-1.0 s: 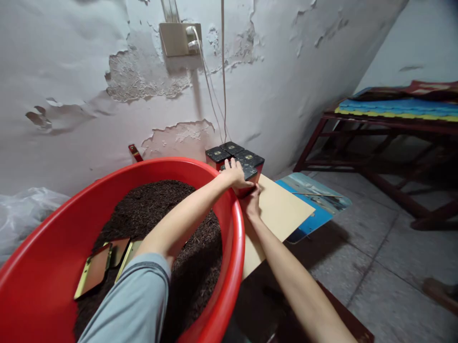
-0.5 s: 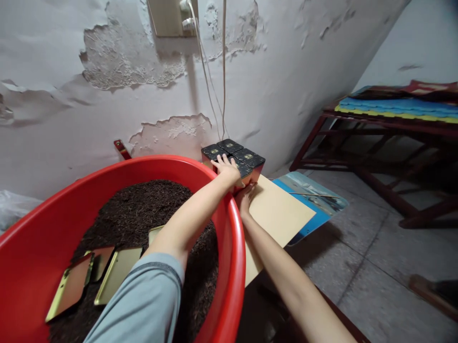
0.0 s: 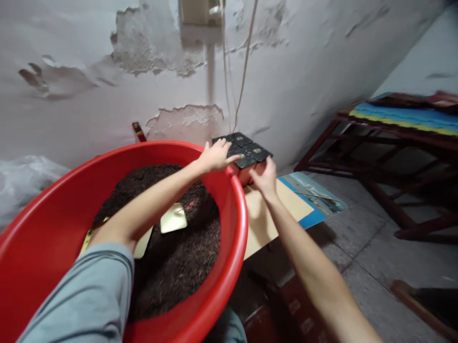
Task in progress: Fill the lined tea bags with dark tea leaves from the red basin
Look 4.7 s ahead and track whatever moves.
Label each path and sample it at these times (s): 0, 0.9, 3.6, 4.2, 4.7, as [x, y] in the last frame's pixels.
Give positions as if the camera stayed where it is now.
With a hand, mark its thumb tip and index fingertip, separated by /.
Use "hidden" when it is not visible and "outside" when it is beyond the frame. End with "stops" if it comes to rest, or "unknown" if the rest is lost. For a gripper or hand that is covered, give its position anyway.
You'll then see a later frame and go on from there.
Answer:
red tea tin with plastic liner: hidden outside outside hidden [121, 227]
gold tin lid: [174, 218] [135, 243] [90, 241] stops
left hand: [238, 155]/[232, 143] [128, 226]/[138, 219] outside unknown
right hand: [251, 168]/[263, 149] [171, 207]/[167, 207] outside unknown

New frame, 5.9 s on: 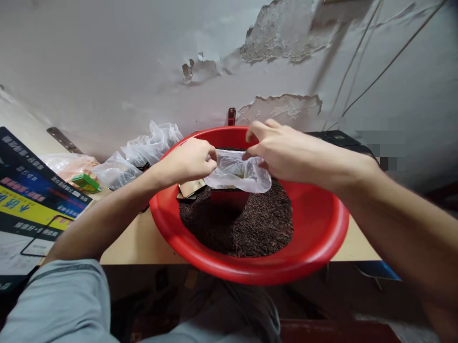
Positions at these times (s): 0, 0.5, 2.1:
left hand: [208, 162]/[217, 165] [212, 173]/[218, 172] [212, 206]/[218, 180]

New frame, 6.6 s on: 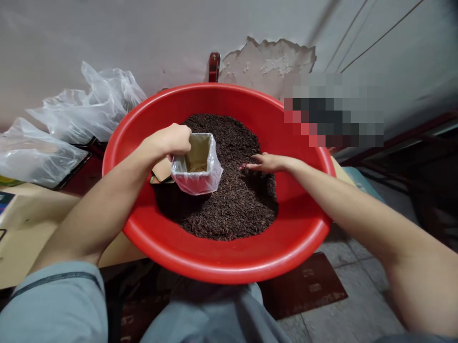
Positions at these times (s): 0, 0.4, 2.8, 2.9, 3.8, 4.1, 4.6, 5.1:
right hand: [243, 167]/[249, 158] [225, 171]/[236, 173] [238, 103]/[221, 117] [219, 98]/[211, 110] [233, 121]/[230, 127] [229, 130]/[236, 127] [215, 145]/[224, 137] unknown

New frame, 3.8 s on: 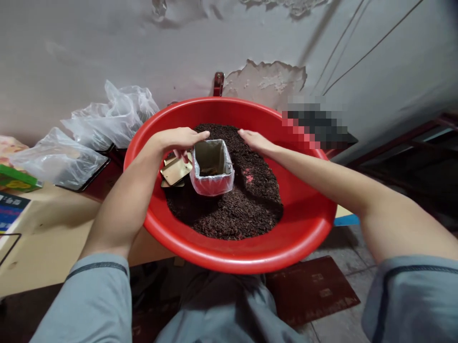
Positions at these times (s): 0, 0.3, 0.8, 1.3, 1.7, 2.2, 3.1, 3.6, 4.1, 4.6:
left hand: [210, 137]/[201, 150] [215, 142]/[204, 149] [205, 154]/[200, 152] [205, 155]/[201, 153] [187, 112]/[184, 132] [179, 117]/[177, 134] [188, 130]/[183, 139] [213, 137]/[206, 158] [214, 138]/[205, 161] [217, 137]/[209, 159]
right hand: [238, 129]/[235, 135] [233, 138]/[239, 135] [221, 151]/[228, 145] unknown

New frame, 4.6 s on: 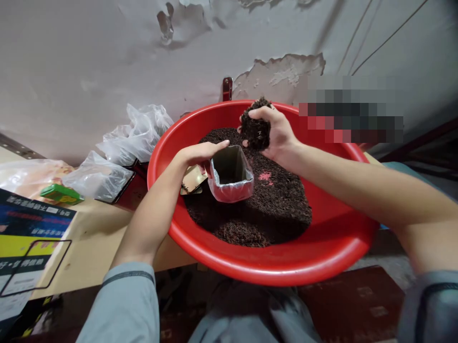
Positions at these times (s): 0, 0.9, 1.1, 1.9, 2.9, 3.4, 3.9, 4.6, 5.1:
red tea tin with plastic liner: [230, 174] [245, 175] [245, 174] [247, 172] [237, 159] [228, 171] [224, 166] [231, 154] [241, 154]
left hand: [231, 143]/[224, 165] [238, 193]/[230, 149] [237, 206]/[235, 153] [236, 204]/[238, 149] [223, 192]/[225, 139] [213, 197]/[222, 151] [210, 190]/[218, 147] [222, 182]/[220, 136] [232, 181]/[226, 135]
right hand: [247, 112]/[250, 114] [247, 155]/[249, 148] [248, 154]/[247, 146] [256, 147]/[251, 138] [262, 133]/[271, 100] [235, 187]/[239, 172] [242, 193]/[233, 177] [250, 121]/[258, 108] [263, 90]/[253, 99]

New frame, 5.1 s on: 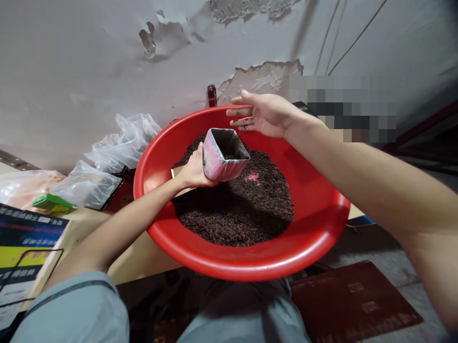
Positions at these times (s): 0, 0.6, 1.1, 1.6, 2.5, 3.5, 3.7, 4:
red tea tin with plastic liner: [224, 157] [249, 145] [260, 155] stops
left hand: [217, 183]/[209, 140] [235, 177]/[226, 134] [225, 183]/[222, 160] [230, 200]/[228, 179] [222, 206]/[224, 194] [225, 178]/[224, 171] [233, 157]/[230, 151] [271, 131]/[266, 125]
right hand: [235, 99]/[228, 107] [262, 132]/[261, 135] [242, 140]/[240, 130] [222, 181]/[225, 178] [233, 205]/[224, 189] [248, 132]/[255, 121] [253, 130]/[256, 120] [266, 107]/[269, 107]

